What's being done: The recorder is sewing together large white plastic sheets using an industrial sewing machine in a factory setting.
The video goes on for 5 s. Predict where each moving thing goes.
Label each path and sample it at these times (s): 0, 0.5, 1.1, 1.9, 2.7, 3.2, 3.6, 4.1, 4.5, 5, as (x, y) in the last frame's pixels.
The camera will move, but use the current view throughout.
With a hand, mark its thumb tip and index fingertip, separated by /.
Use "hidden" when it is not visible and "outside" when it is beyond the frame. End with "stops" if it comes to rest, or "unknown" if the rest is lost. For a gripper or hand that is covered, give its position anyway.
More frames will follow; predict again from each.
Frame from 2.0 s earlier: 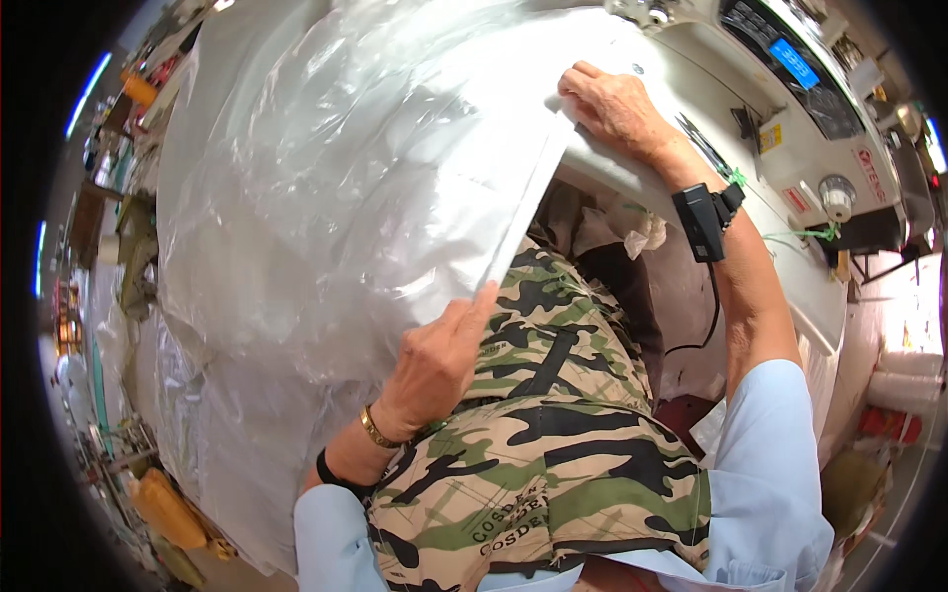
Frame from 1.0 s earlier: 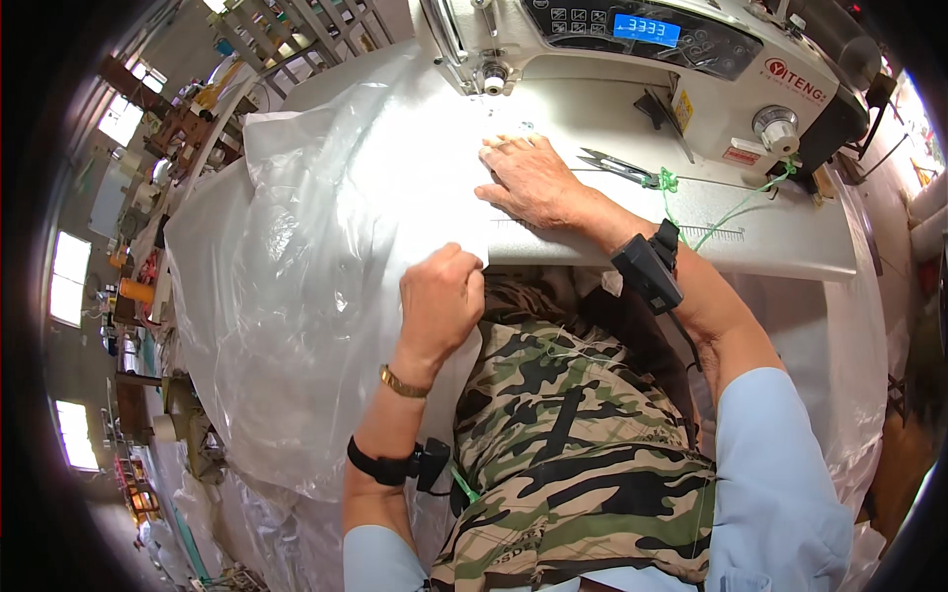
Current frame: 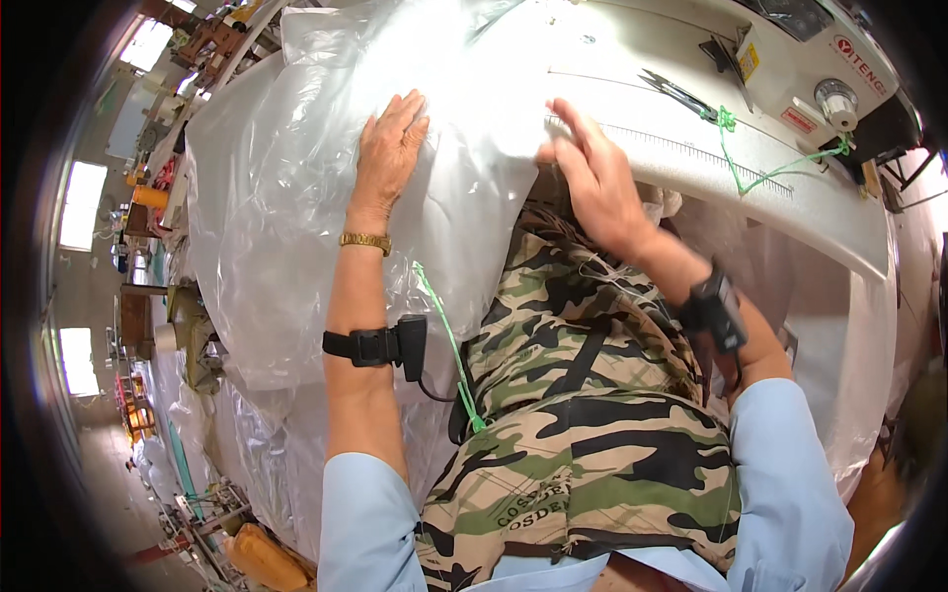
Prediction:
large white plastic sheet with clear liner: (363, 185) (376, 176) (397, 179) (407, 212) (385, 246) (376, 259) (358, 245) (368, 272) (375, 268) (386, 194)
left hand: (426, 119)/(420, 99) (420, 116)/(421, 97) (418, 119)/(418, 97) (471, 267)/(462, 262) (524, 305)/(522, 297) (511, 310)/(506, 309) (479, 326)/(482, 279) (503, 350)/(516, 290) (511, 348)/(517, 286) (530, 313)/(545, 292)
right hand: (564, 141)/(557, 115) (490, 188)/(480, 177) (538, 221)/(492, 220) (564, 303)/(553, 309) (532, 343)/(536, 346) (520, 388)/(528, 376) (445, 340)/(443, 331) (552, 137)/(534, 128) (542, 108)/(534, 109) (538, 85)/(546, 68)

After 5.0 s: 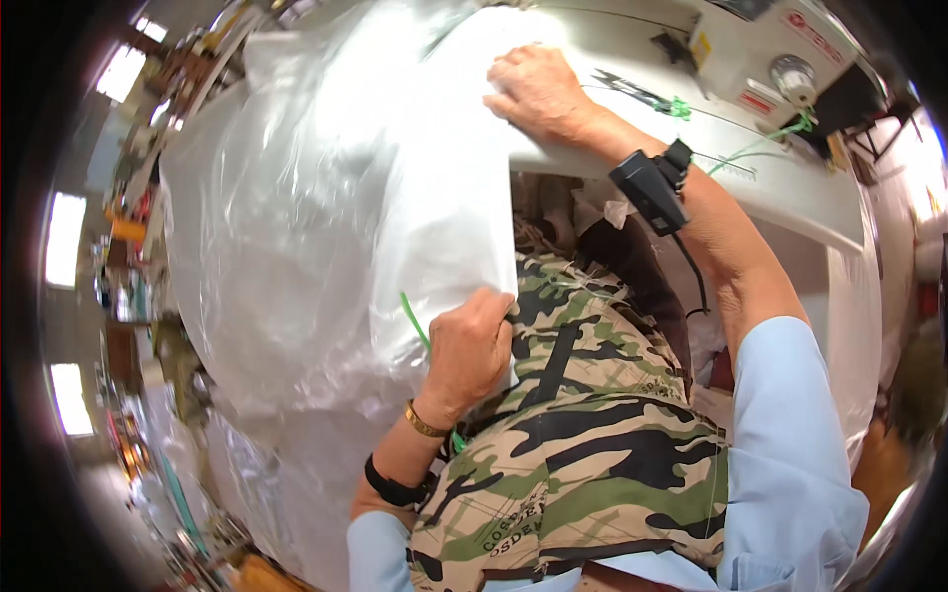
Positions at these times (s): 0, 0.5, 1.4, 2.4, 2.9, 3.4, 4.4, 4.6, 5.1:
large white plastic sheet with clear liner: (348, 215) (339, 159) (346, 180) (329, 174) (336, 183) (348, 175) (350, 202) (344, 205) (347, 216)
left hand: (497, 321)/(510, 299) (468, 222)/(476, 212) (538, 310)/(551, 283) (485, 283)/(518, 251) (484, 306)/(472, 270) (470, 285)/(486, 263) (320, 254)/(327, 233) (308, 264)/(315, 243) (494, 255)/(514, 203)
right hand: (491, 95)/(499, 78) (478, 115)/(493, 74) (505, 82)/(508, 51) (479, 218)/(472, 223) (506, 222)/(497, 233) (512, 220)/(510, 223) (534, 229)/(518, 212) (535, 236)/(510, 218) (540, 235)/(511, 244)

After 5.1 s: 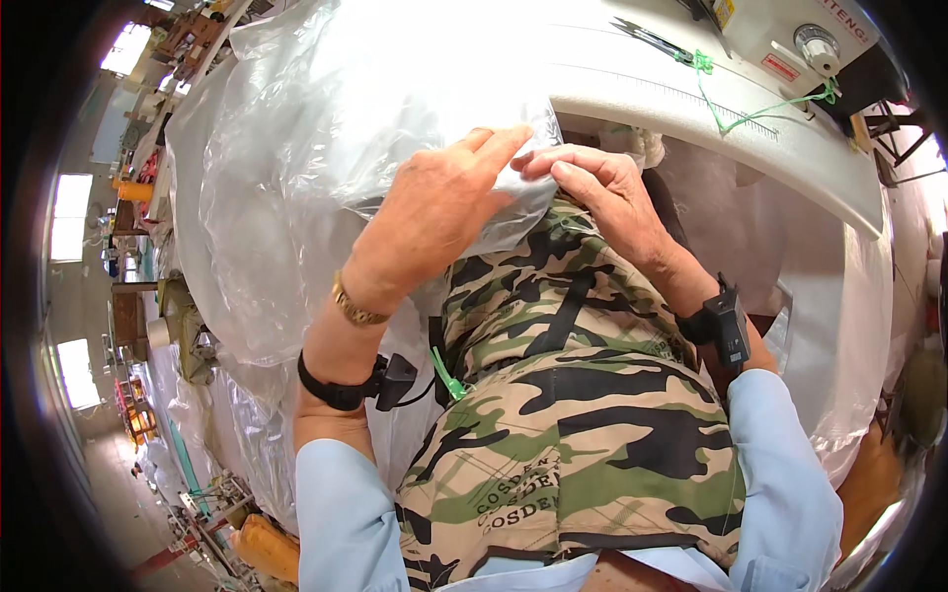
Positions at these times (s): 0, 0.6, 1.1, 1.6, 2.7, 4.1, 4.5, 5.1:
large white plastic sheet with clear liner: (355, 141) (352, 116) (355, 117) (358, 109) (357, 119) (351, 110) (354, 88) (298, 132)
left hand: (507, 184)/(530, 131) (499, 136)/(487, 129) (506, 175)/(506, 166) (509, 196)/(518, 180) (406, 231)/(407, 209) (534, 200)/(549, 165) (509, 181)/(516, 178) (508, 77)/(508, 71)
right hand: (556, 167)/(525, 176) (518, 171)/(523, 157) (538, 141)/(557, 137) (537, 177)/(532, 195) (540, 164)/(547, 199) (523, 143)/(528, 176) (520, 63)/(541, 52) (532, 38)/(540, 23)

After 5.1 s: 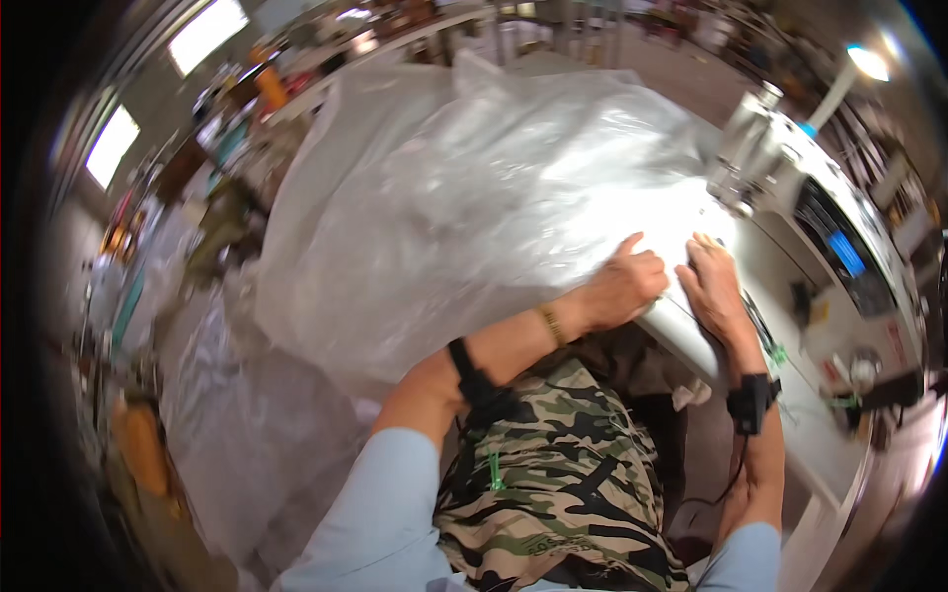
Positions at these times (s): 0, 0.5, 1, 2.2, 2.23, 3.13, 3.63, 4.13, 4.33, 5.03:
large white plastic sheet with clear liner: (467, 207) (491, 196) (515, 189) (515, 188) (514, 188) (506, 195) (498, 191) (496, 192) (493, 193) (530, 200)
left hand: (649, 293)/(652, 290) (684, 241)/(675, 238) (676, 241)/(672, 236) (676, 233)/(668, 229) (677, 232)/(668, 229) (674, 227)/(673, 221) (663, 229)/(662, 231) (669, 221)/(666, 223) (666, 220)/(666, 223) (584, 123)/(590, 95)
right hand: (681, 269)/(692, 258) (689, 253)/(689, 246) (685, 240)/(688, 242) (686, 237)/(687, 241) (686, 237)/(688, 240) (692, 245)/(688, 243) (692, 250)/(689, 247) (696, 250)/(692, 242) (696, 246)/(695, 241) (696, 249)/(700, 239)

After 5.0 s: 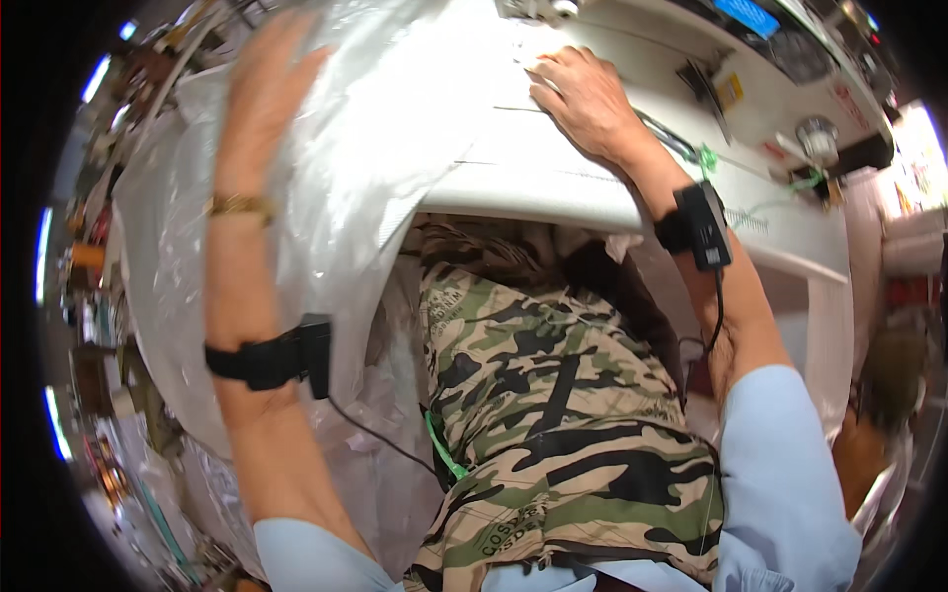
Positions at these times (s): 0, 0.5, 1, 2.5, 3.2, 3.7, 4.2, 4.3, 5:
large white plastic sheet with clear liner: (311, 170) (330, 184) (302, 207) (304, 258) (310, 280) (312, 277) (313, 276) (305, 279) (316, 293)
left hand: (316, 46)/(307, 14) (290, 129)/(270, 124) (180, 270)/(163, 259) (268, 222)/(255, 197) (465, 304)/(459, 302) (464, 331)/(462, 335) (463, 347)/(449, 349) (470, 353)/(459, 358) (491, 396)/(494, 333)
right hand: (537, 89)/(537, 75) (550, 96)/(558, 81) (514, 270)/(508, 261) (444, 381)/(471, 390) (448, 397)/(446, 399) (455, 429)/(458, 421) (487, 342)/(488, 334) (512, 199)/(500, 178) (516, 98)/(512, 97)

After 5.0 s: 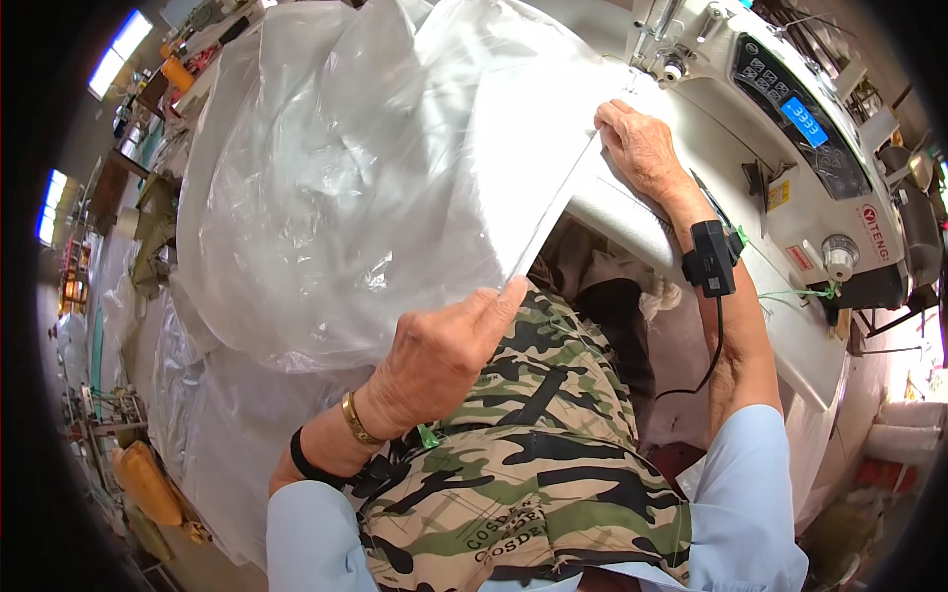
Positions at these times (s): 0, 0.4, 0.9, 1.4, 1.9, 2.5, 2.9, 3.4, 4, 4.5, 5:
large white plastic sheet with clear liner: (385, 185) (385, 183) (409, 138) (404, 122) (392, 137) (388, 143) (383, 133) (372, 146) (377, 139) (369, 147) (423, 162)
left hand: (483, 334)/(515, 275) (495, 323)/(509, 282) (520, 260)/(540, 235) (585, 150)/(578, 153) (448, 88)/(443, 67) stops
right hand: (607, 128)/(605, 127) (600, 127)/(605, 114) (577, 150)/(603, 119) (598, 139)/(601, 121) (625, 118)/(628, 118) (433, 240)/(421, 224) (407, 256)/(395, 262) (397, 236)/(401, 262) (421, 210)/(427, 215) (427, 235)/(426, 244) (504, 338)/(486, 338)

